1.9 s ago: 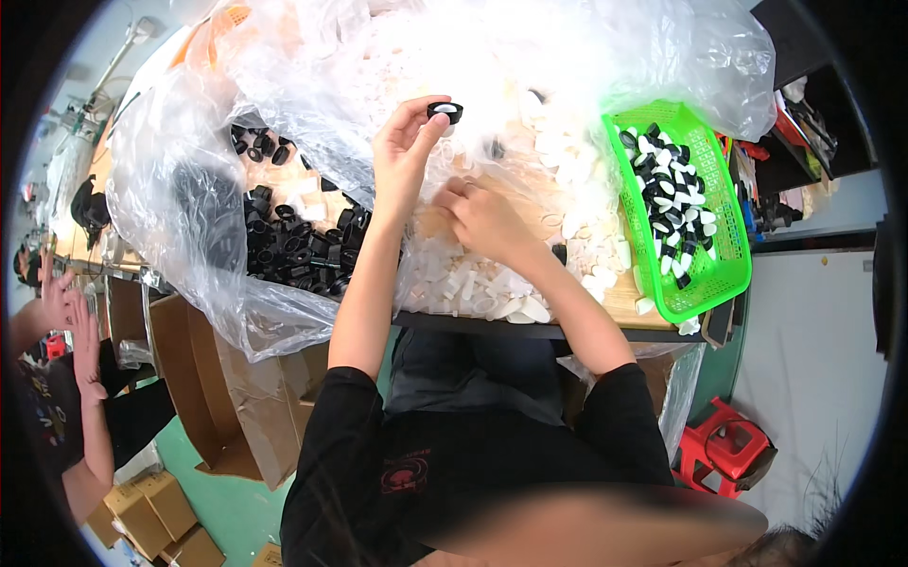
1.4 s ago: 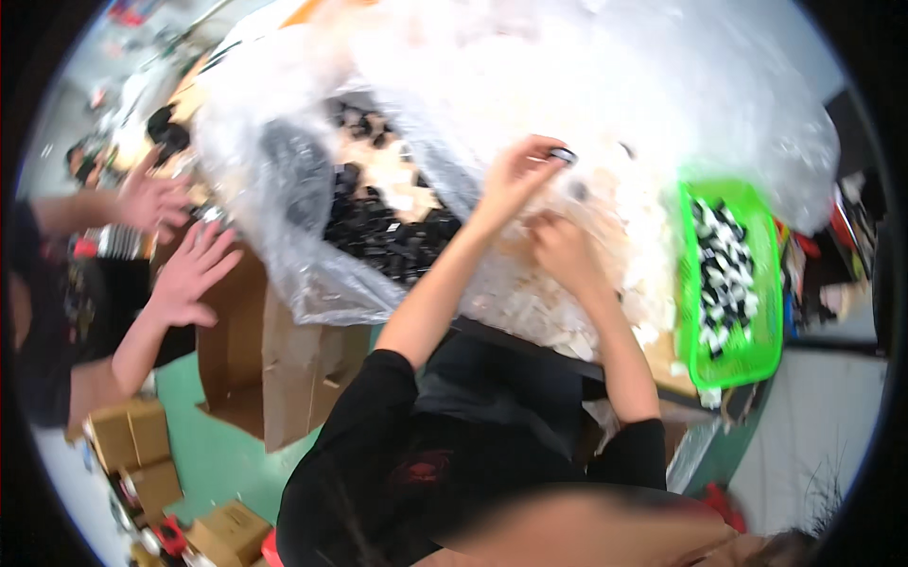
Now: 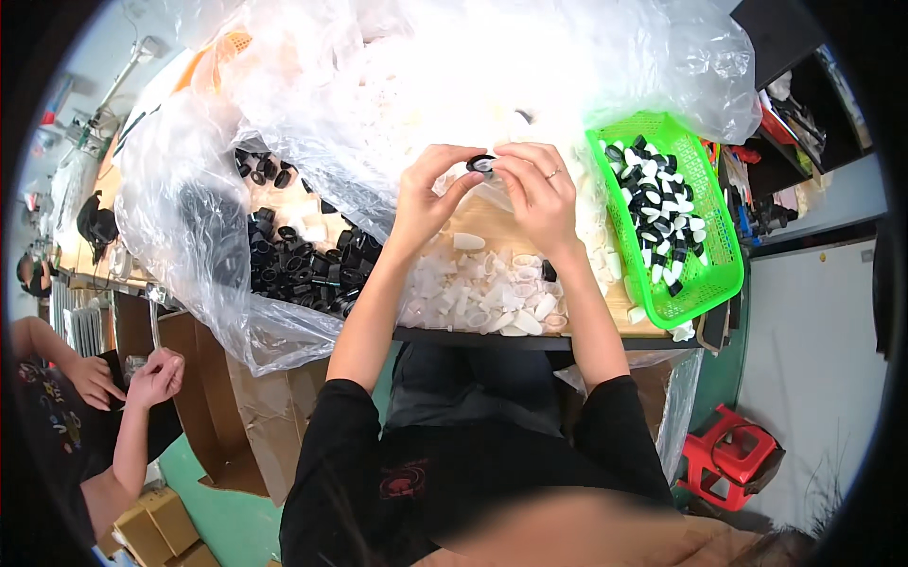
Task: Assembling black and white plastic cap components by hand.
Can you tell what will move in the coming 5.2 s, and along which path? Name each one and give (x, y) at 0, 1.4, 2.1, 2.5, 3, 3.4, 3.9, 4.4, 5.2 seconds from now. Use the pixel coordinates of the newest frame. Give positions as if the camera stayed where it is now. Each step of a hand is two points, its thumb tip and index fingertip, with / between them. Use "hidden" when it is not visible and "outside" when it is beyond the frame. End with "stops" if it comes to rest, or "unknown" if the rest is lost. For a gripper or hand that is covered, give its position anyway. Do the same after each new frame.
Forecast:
black oval cap with white insert: (482, 164) (442, 136) (470, 158) (476, 160) (484, 159) (639, 144) hidden hidden hidden
black oval plastic collar: hidden hidden hidden hidden hidden hidden (384, 138) (473, 227) (446, 282)
left hand: (478, 178)/(480, 153) (439, 147)/(440, 127) (469, 163)/(476, 151) (468, 164)/(474, 149) (467, 161)/(464, 143) (309, 184)/(304, 179) (375, 122)/(382, 124) (471, 160)/(477, 155) (448, 292)/(466, 271)
right hand: (505, 171)/(500, 163) (450, 189)/(439, 179) (481, 161)/(481, 148) (483, 163)/(480, 151) (494, 160)/(495, 152) (627, 138)/(635, 127) (535, 167)/(528, 158) (519, 148)/(529, 134) (525, 142)/(529, 129)

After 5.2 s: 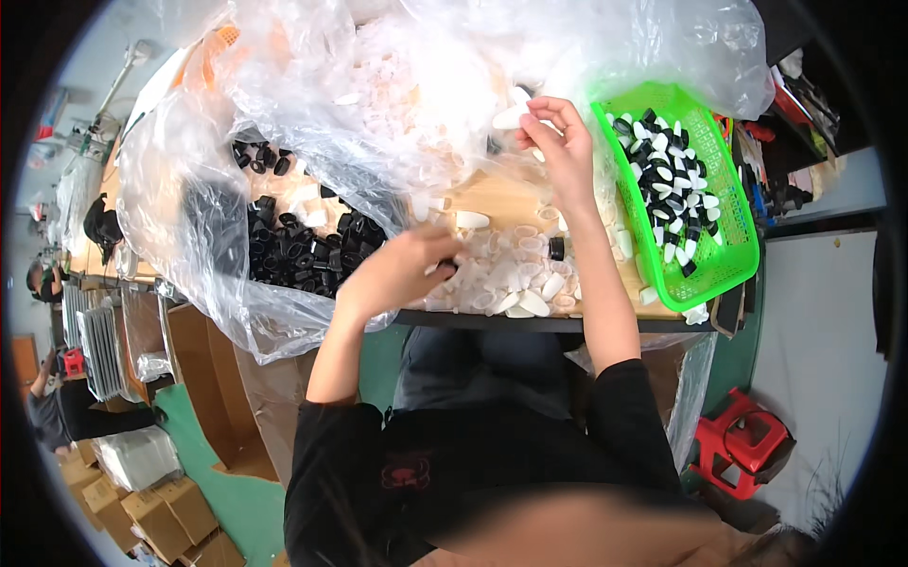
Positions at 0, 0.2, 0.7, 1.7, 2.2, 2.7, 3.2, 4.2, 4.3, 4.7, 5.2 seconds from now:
black oval plastic collar: (447, 265) (471, 164) (471, 138) (471, 134) (478, 137) (486, 126) (486, 127) (424, 109) (433, 113) (466, 131) (471, 139)
white plastic tip: (511, 118) (504, 120) (486, 134) (485, 134) (482, 139) (467, 137) (468, 141) (424, 110) (433, 113) (466, 131) (471, 140)
left hand: (449, 276)/(468, 253) (464, 166)/(477, 144) (462, 140)/(469, 123) (465, 143)/(473, 120) (459, 137)/(458, 116) (465, 138)/(466, 147) (457, 137)/(469, 141) (428, 119)/(424, 101) (440, 124)/(433, 103) (463, 146)/(461, 118) (471, 154)/(472, 126)
right hand: (524, 118)/(528, 104) (518, 122)/(522, 106) (497, 141)/(508, 122) (485, 145)/(498, 123) (480, 151)/(492, 133) (493, 136)/(489, 130) (491, 140)/(486, 132) (444, 205)/(441, 202) (441, 210)/(438, 204) (493, 145)/(493, 135) (493, 147)/(495, 138)

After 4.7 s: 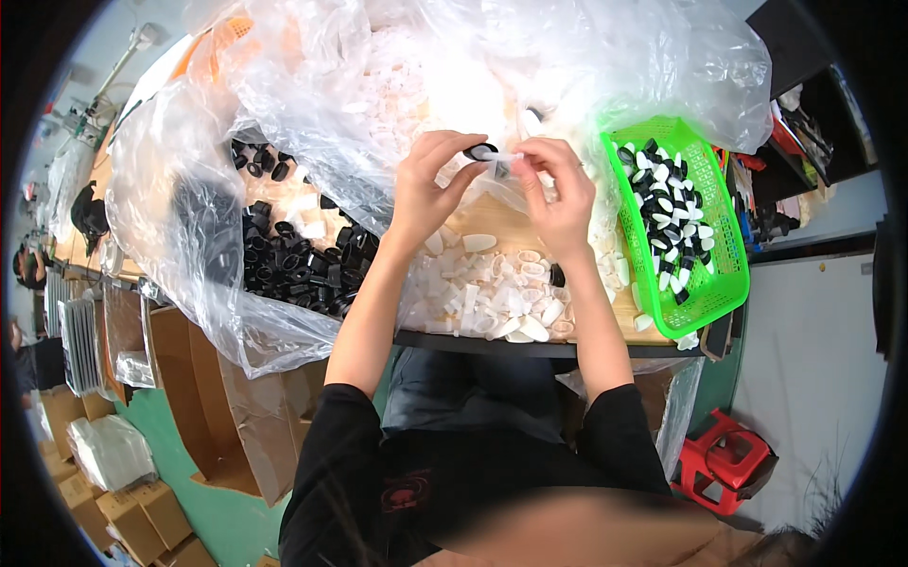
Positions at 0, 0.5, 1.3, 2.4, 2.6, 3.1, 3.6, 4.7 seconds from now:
black oval plastic collar: (481, 152) (487, 160) (466, 144) (480, 154) (487, 155) (522, 149) hidden hidden
translucent plastic insert: (501, 157) (489, 163) (466, 145) hidden hidden hidden hidden hidden
left hand: (476, 166)/(479, 138) (484, 175)/(489, 147) (468, 161)/(466, 135) (483, 169)/(483, 149) (482, 164)/(485, 147) (462, 161)/(458, 139) (281, 221)/(282, 205) (466, 150)/(480, 138)
right hand: (509, 168)/(510, 158) (509, 170)/(513, 161) (506, 173)/(492, 159) (497, 170)/(494, 152) (498, 160)/(501, 141) (542, 149)/(545, 137) (611, 143)/(610, 133) (518, 156)/(522, 147)

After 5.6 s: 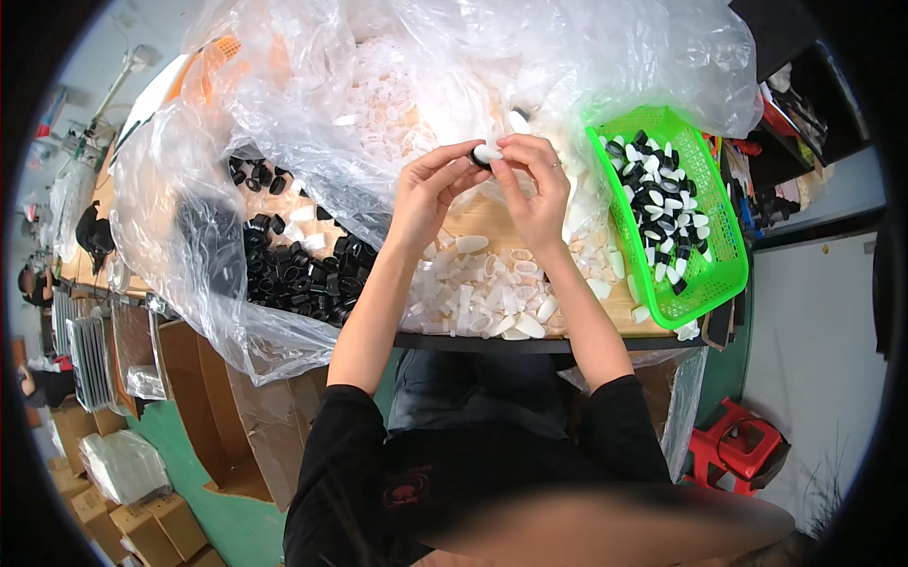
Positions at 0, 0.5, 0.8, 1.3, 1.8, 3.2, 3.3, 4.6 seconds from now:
left hand: (464, 160)/(475, 143) (469, 160)/(471, 141) (469, 160)/(476, 141) (478, 167)/(473, 141) (479, 169)/(475, 142) (478, 175)/(473, 152) (479, 176)/(474, 154) (475, 160)/(470, 151)
right hand: (499, 160)/(501, 154) (480, 173)/(510, 143) (484, 172)/(502, 153) (492, 166)/(495, 160) (497, 170)/(500, 163) (495, 172)/(497, 165) (495, 171)/(497, 165) (492, 165)/(493, 156)

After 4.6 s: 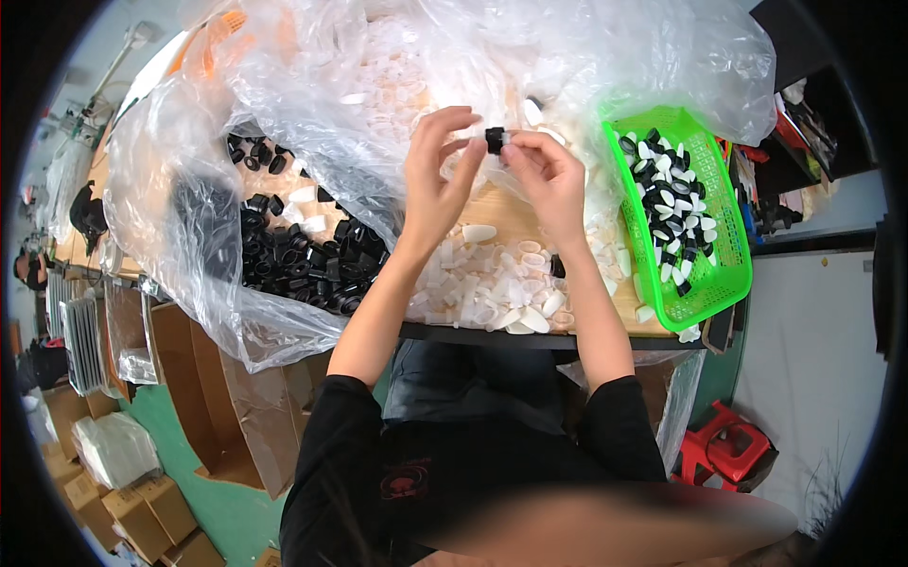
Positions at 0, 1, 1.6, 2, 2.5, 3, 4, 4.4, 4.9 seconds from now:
black oval plastic collar: (494, 140) (502, 141) (510, 141) (493, 150) (462, 122) (485, 142) (492, 148) (492, 148) (497, 154)
white plastic tip: hidden (481, 150) (487, 147) (479, 158) (462, 124) (487, 143) (494, 148) stops
left hand: (490, 148)/(485, 138) (489, 152)/(488, 155) (472, 139)/(481, 142) (496, 162)/(494, 151) (466, 140)/(458, 113) (485, 157)/(489, 129) (492, 162)/(497, 135) (492, 162)/(496, 135) (494, 166)/(488, 134)
right hand: (506, 154)/(507, 145) (506, 154)/(502, 146) (512, 152)/(506, 144) (504, 161)/(500, 159) (461, 219)/(456, 207) (530, 152)/(520, 141) (516, 161)/(507, 152) (517, 161)/(508, 153) (502, 167)/(504, 142)

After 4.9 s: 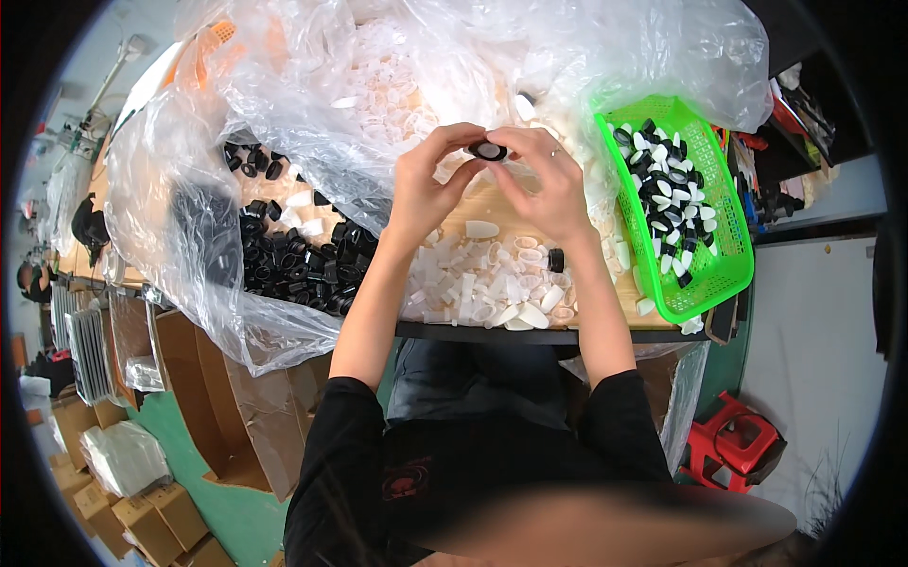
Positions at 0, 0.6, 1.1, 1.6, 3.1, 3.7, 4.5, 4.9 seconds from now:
black oval plastic collar: (488, 150) (481, 149) (488, 144) (430, 115) (460, 129) (466, 128) (459, 128) (453, 123)
white plastic tip: (488, 150) hidden hidden (430, 117) (460, 130) (466, 130) (459, 128) (453, 124)
small black oval cap: (500, 150) (500, 150) (500, 150) (500, 150) (500, 150) (494, 145) (518, 134) (518, 134)
left hand: (486, 162)/(478, 131) (471, 155)/(473, 133) (480, 160)/(481, 130) (438, 131)/(428, 114) (460, 139)/(457, 121) (465, 142)/(461, 120) (458, 140)/(454, 121) (454, 137)/(447, 117)
right hand: (493, 163)/(494, 138) (496, 163)/(496, 140) (498, 160)/(497, 148) (511, 137)/(506, 124) (521, 147)/(516, 130) (503, 148)/(500, 135) (536, 144)/(538, 129) (527, 239)/(528, 232)

